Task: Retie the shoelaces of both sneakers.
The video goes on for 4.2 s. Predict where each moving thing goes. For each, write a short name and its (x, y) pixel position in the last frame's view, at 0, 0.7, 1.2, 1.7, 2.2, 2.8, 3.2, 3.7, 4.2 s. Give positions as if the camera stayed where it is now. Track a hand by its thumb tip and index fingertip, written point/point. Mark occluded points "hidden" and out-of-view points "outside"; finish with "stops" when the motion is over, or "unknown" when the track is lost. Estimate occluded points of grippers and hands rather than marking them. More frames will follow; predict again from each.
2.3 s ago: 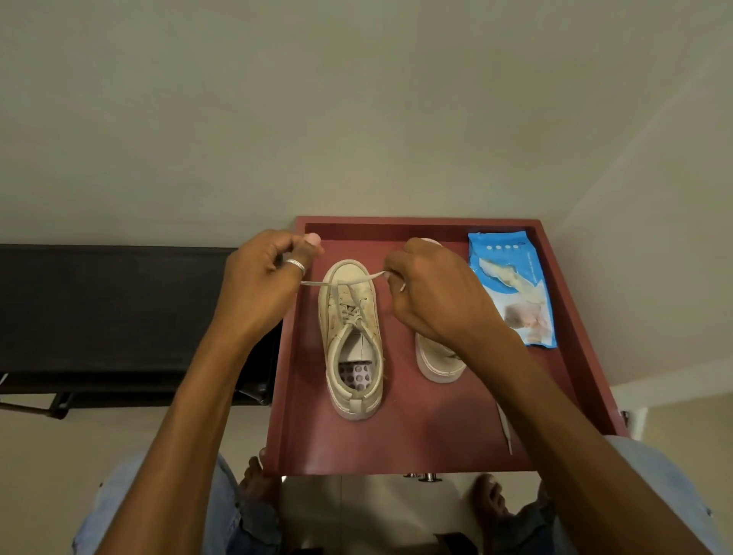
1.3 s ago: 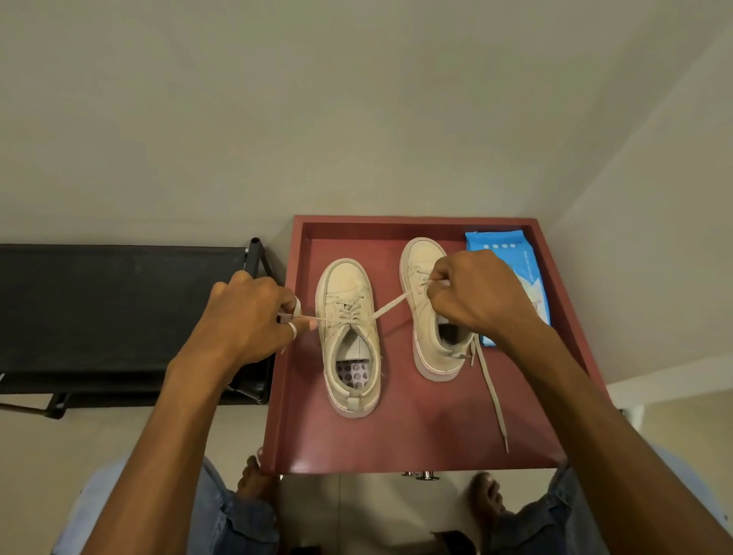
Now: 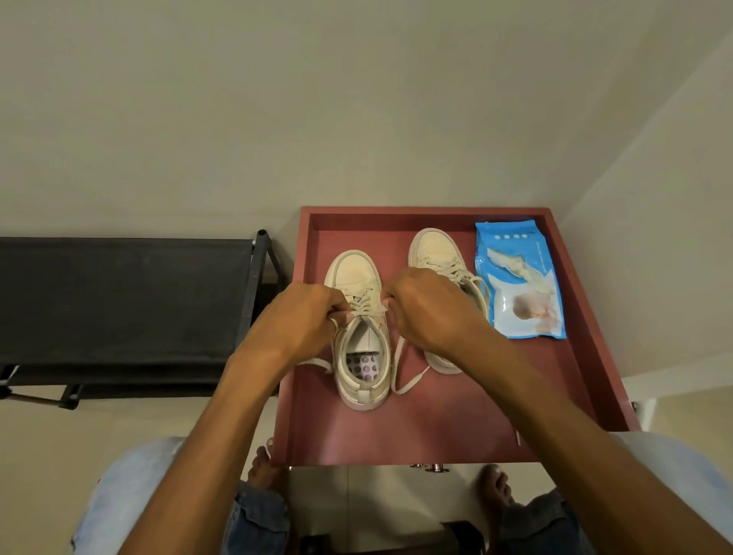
left hand: (347, 311)/(348, 310) (344, 310)/(324, 331) (363, 275)/(370, 278) (365, 274)/(367, 265) (364, 270)/(362, 256) (370, 283)/(375, 273) (357, 286)/(355, 256) (371, 292)/(358, 283) (359, 298)/(365, 298)
right hand: (399, 302)/(398, 310) (381, 321)/(410, 340) (378, 272)/(370, 277) (373, 277)/(366, 269) (378, 275)/(370, 262) (374, 284)/(370, 275) (359, 282)/(355, 275) (372, 268)/(365, 274) (377, 264)/(368, 278)

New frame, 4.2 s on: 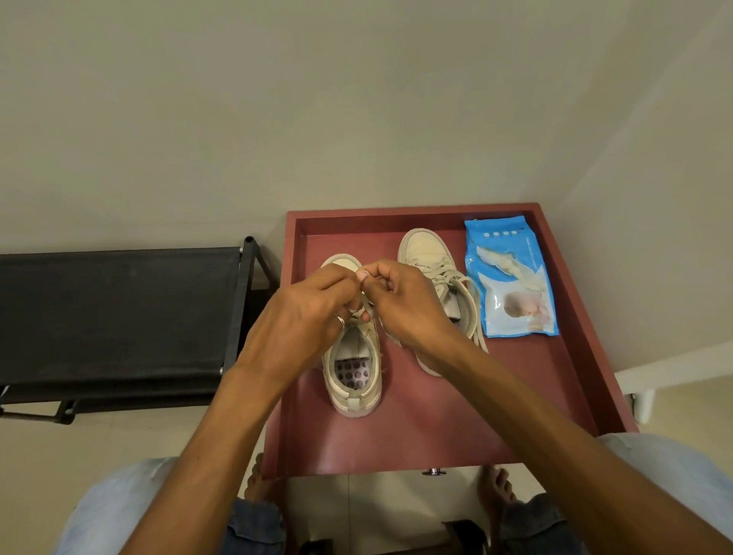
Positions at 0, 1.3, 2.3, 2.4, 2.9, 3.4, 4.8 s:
left hand: (344, 305)/(350, 306) (342, 289)/(331, 293) (331, 282)/(322, 289) (322, 282)/(313, 292) (302, 305)/(297, 317) (301, 307)/(309, 309) (348, 331)/(331, 329)
right hand: (361, 271)/(352, 286) (351, 291)/(344, 287) (365, 282)/(364, 288) (382, 283)/(382, 292) (418, 303)/(422, 309) (413, 281)/(415, 290) (358, 335)/(367, 324)

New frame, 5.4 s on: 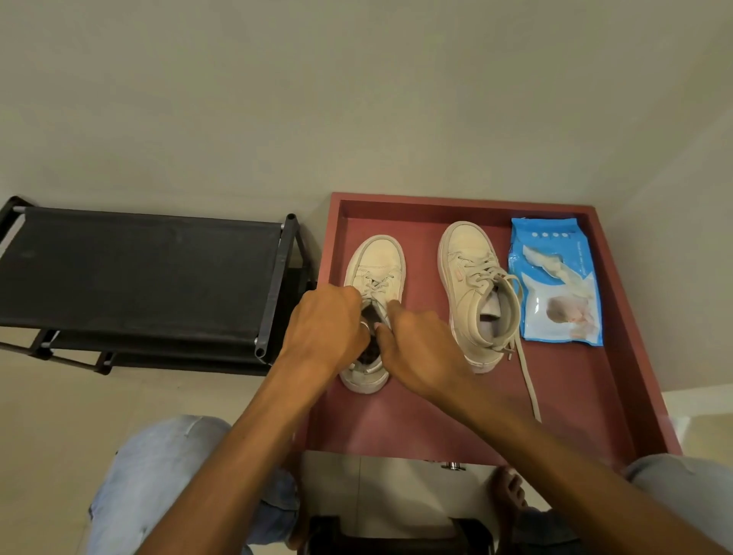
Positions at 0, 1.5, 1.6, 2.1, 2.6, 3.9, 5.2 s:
cream lace-up sneaker: (372, 311) (406, 299) stops
cream lace-up sneaker: (478, 295) (479, 296) (479, 298) (453, 323) (454, 325) (457, 327) (464, 329)
left hand: (352, 315)/(348, 318) (469, 301)/(448, 313) (466, 302)/(440, 322) (452, 333)/(418, 347) (446, 303)/(439, 311) (449, 239)/(456, 217) (467, 240)/(495, 228)
right hand: (379, 317)/(386, 319) (505, 292)/(513, 299) (499, 296)/(512, 304) (469, 327)/(486, 325) (473, 298)/(494, 326) (466, 243)/(452, 245) (496, 207)/(481, 219)

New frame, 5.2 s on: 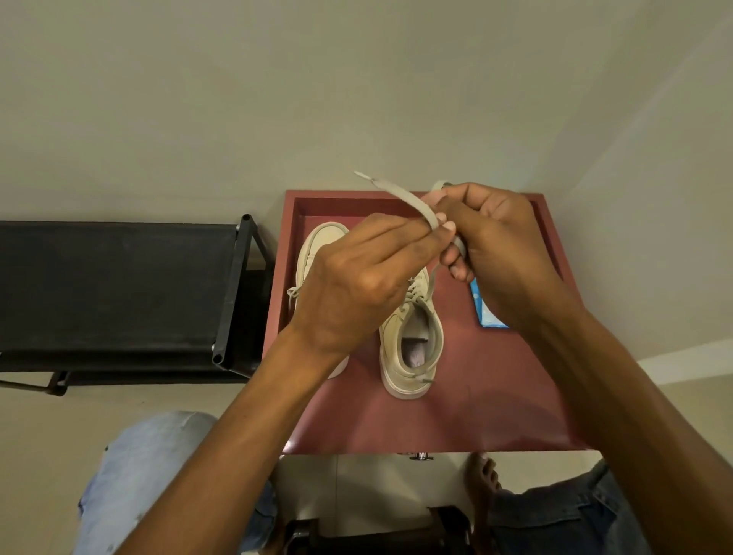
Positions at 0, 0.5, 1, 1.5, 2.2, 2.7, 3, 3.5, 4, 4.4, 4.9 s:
left hand: (409, 231)/(434, 217) (409, 226)/(410, 210) (394, 222)/(400, 214) (393, 219)/(390, 206) (349, 236)/(350, 222) (291, 265)/(312, 252) (289, 270)/(307, 256) (382, 270)/(389, 246) (396, 297)/(405, 288) (410, 296)/(405, 295) (398, 293)/(399, 297)
right hand: (436, 197)/(423, 209) (435, 222)/(427, 201) (402, 239)/(405, 222) (460, 188)/(448, 194) (489, 220)/(483, 221) (505, 249)/(491, 249) (500, 251)/(487, 251) (449, 266)/(441, 257) (435, 292)/(421, 295) (431, 290)/(428, 298) (438, 293)/(433, 302)

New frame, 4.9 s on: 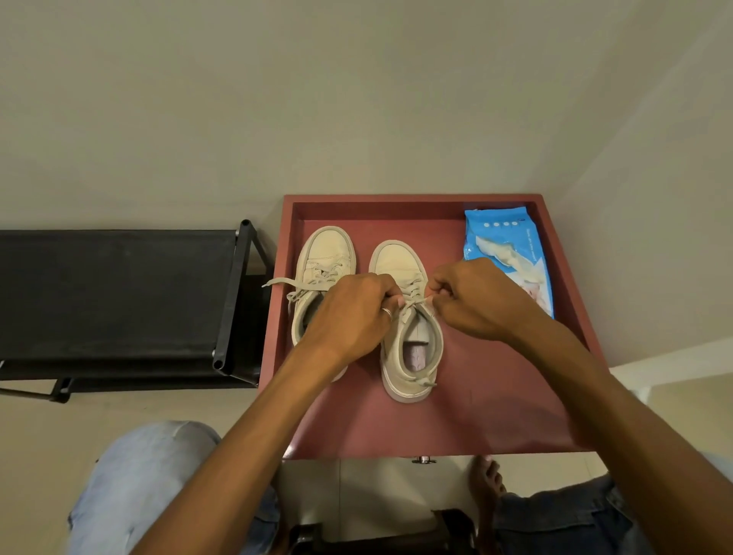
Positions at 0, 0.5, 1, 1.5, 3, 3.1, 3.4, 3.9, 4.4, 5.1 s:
left hand: (396, 295)/(398, 299) (388, 302)/(390, 306) (404, 288)/(402, 310) (406, 274)/(416, 273) (413, 271)/(413, 258) (414, 270)/(415, 257) (410, 268)/(409, 257) (409, 276)/(409, 264) (417, 285)/(407, 279) (419, 301)/(424, 301)
right hand: (437, 294)/(432, 304) (441, 300)/(450, 315) (421, 284)/(421, 305) (421, 283)/(418, 284) (417, 274)/(413, 262) (417, 273)/(412, 261) (416, 277)/(411, 262) (419, 283)/(410, 272) (420, 268)/(414, 273) (430, 286)/(420, 292)

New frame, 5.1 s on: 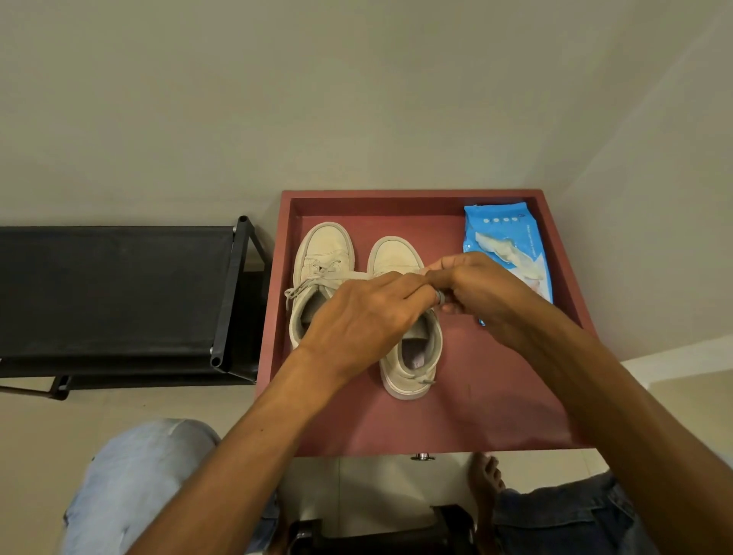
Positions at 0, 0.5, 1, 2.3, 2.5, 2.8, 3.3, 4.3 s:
left hand: (418, 297)/(423, 297) (422, 284)/(410, 284) (408, 276)/(399, 274) (378, 285)/(375, 289) (367, 289)/(373, 292) (363, 294)/(371, 296) (370, 293)/(371, 289) (399, 295)/(403, 289)
right hand: (429, 282)/(418, 288) (415, 273)/(411, 276) (402, 275)/(428, 288) (465, 283)/(492, 299) (470, 281)/(492, 297) (470, 274)/(491, 290) (466, 285)/(486, 300) (425, 295)/(409, 293)

